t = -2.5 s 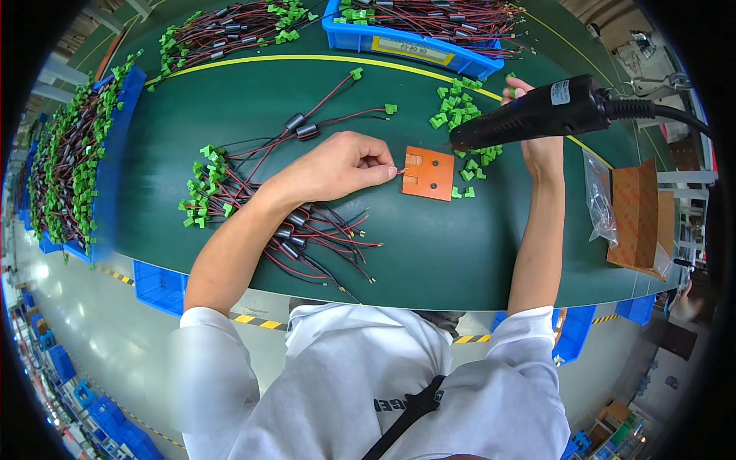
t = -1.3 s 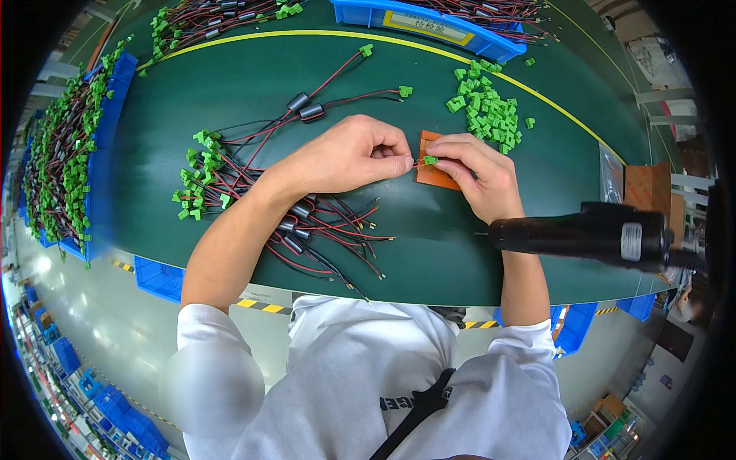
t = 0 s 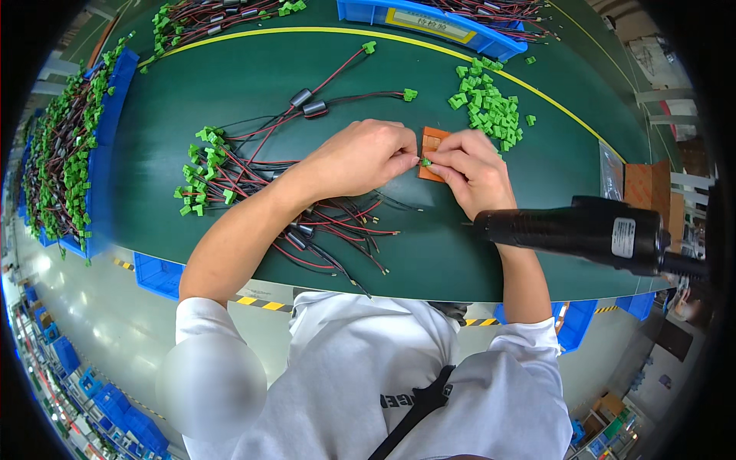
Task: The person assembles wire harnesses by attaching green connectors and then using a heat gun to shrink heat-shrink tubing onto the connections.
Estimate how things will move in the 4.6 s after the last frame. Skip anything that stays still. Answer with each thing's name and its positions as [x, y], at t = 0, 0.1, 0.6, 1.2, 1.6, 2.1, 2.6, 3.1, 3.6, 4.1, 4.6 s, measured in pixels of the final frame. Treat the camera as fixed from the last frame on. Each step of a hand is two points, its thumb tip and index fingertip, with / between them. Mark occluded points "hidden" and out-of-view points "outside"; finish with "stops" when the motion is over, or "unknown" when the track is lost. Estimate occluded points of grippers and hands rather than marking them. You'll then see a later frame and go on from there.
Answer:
black electric screwdriver: [575, 232] [575, 232] [568, 152] [557, 135] [549, 132] [560, 130] [545, 118] [613, 180] [579, 222] stops
red and black wire harness with ferrite core: [311, 175] [311, 172] [318, 168] [316, 168] [313, 168] [315, 167] [310, 167] [330, 167] [319, 111] [321, 103] [321, 103]
small green connector: [425, 162] [429, 163] [426, 162] [426, 164] [425, 163] [427, 164] [423, 162] [425, 160] [414, 98] [399, 63] [399, 63]
red and black wire harness with green plugs: [315, 109] [315, 109] [315, 109] [315, 109] [315, 109] [315, 109] [315, 109] [315, 109] [307, 104] [312, 94] [312, 94]
left hand: [412, 160]/[405, 155] [412, 160]/[404, 157] [412, 158]/[403, 153] [414, 158]/[404, 155] [415, 157]/[407, 152] [412, 159]/[404, 154] [413, 157]/[404, 155] [322, 161]/[340, 131] [323, 123]/[323, 100] [288, 179]/[313, 160] [307, 205]/[328, 195]
right hand: [439, 165]/[436, 152] [476, 145]/[470, 129] [523, 120]/[545, 80] [501, 115]/[517, 95] [487, 111]/[500, 94] [502, 106]/[511, 88] [479, 98]/[487, 92] [605, 156]/[614, 135] [516, 153]/[515, 143] [522, 149]/[516, 134] [507, 128]/[508, 118]

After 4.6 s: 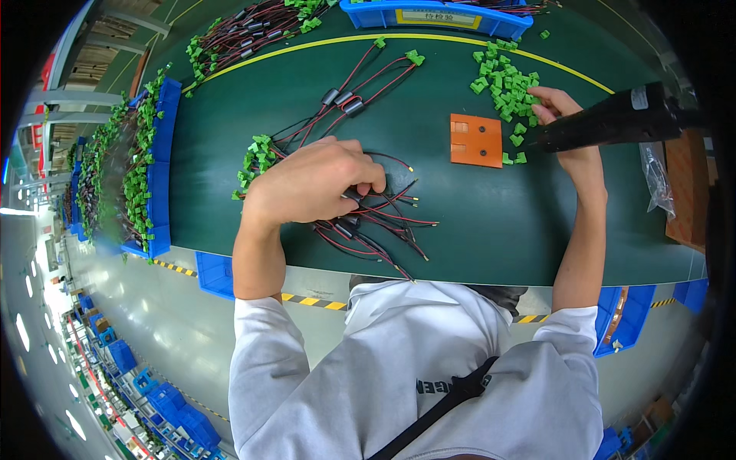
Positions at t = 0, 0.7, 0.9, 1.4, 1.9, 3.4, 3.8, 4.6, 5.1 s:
black electric screwdriver: [609, 120] [609, 120] [609, 120] [609, 120] [609, 120] [609, 120] [609, 120] [609, 120] [587, 143]
red and black wire harness with ferrite core: [351, 192] [346, 160] [345, 161] [355, 164] [353, 164] [357, 162] [355, 161] [330, 164] [331, 163]
small green connector: [534, 106] [472, 121] [472, 123] [472, 131] [470, 130] [469, 131] [463, 136] [456, 150] [462, 149]
left hand: [351, 198]/[369, 187] [429, 151]/[428, 138] [432, 157]/[431, 146] [431, 155]/[436, 146] [433, 159]/[417, 160] [437, 141]/[434, 145] [438, 144]/[435, 150] [441, 149]/[434, 148] [444, 148]/[434, 148]
right hand: [532, 106]/[532, 96] [474, 130]/[464, 108] [472, 135]/[465, 118] [472, 142]/[464, 123] [470, 141]/[463, 122] [469, 139]/[467, 122] [466, 143]/[465, 126] [469, 154]/[466, 140] [534, 101]/[558, 66]

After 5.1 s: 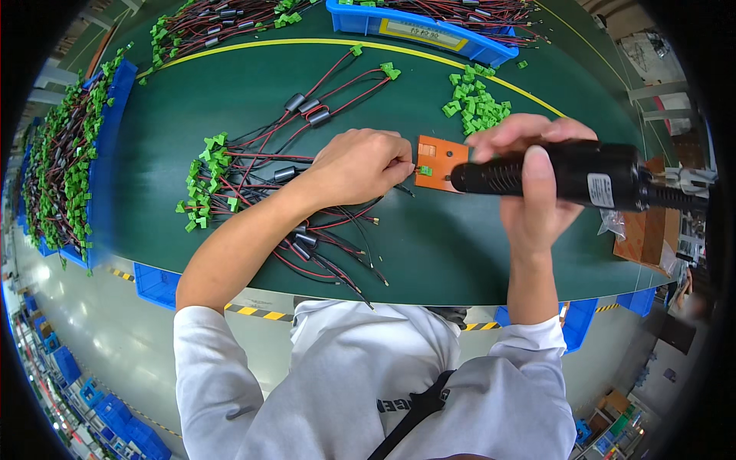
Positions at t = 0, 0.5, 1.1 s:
black electric screwdriver: [552, 175] [537, 149] [532, 147]
right hand: [527, 143]/[557, 113] [502, 121]/[516, 101] [488, 118]/[490, 98]

